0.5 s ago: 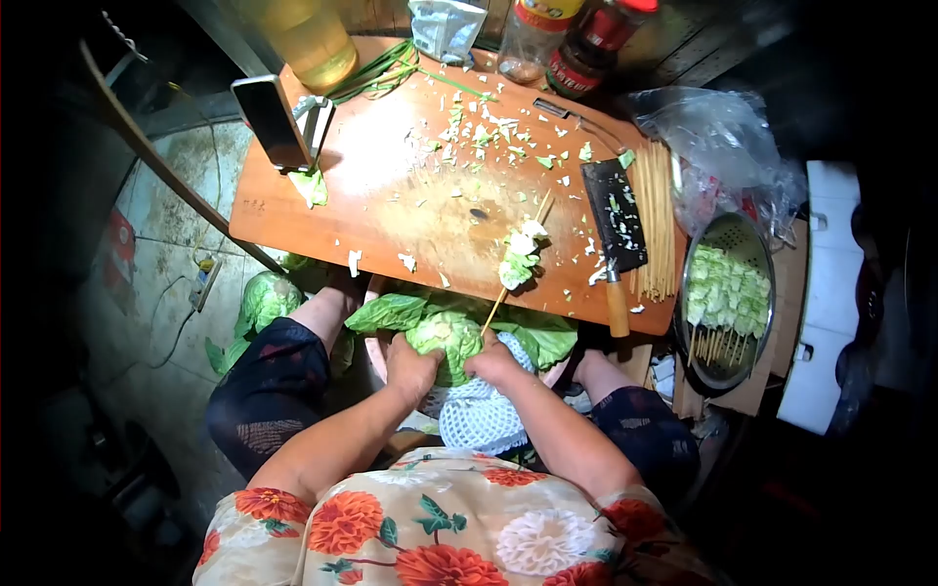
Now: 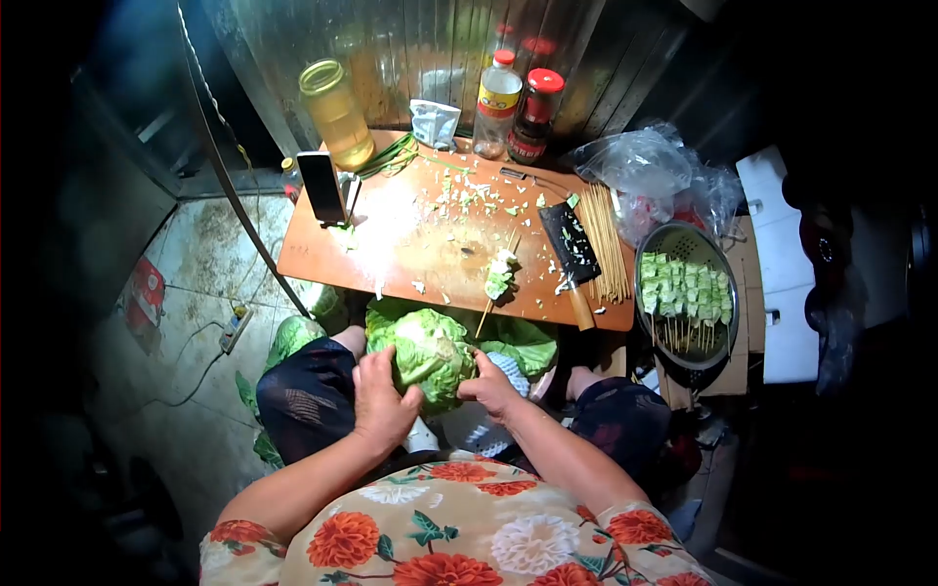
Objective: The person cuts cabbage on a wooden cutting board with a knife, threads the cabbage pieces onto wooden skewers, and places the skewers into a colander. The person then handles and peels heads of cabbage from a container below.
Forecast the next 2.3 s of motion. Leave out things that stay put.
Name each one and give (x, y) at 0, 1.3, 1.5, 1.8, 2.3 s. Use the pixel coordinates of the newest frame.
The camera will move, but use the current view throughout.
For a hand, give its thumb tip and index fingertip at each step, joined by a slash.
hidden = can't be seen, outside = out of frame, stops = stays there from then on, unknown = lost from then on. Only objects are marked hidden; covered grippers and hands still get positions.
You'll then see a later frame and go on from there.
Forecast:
head of green cabbage: (427, 356) (450, 239) (451, 237) (437, 219) (437, 219)
wooden skewer with cabbage pieces: (498, 275) (537, 232) (540, 224) stops
left hand: (412, 387)/(390, 345) (453, 243)/(445, 218) (454, 244)/(444, 214) (512, 265)/(508, 214) (546, 325)/(584, 278)
right hand: (458, 388)/(458, 349) (535, 279)/(541, 285) (549, 270)/(556, 270) (546, 259)/(555, 257) (551, 261)/(555, 261)

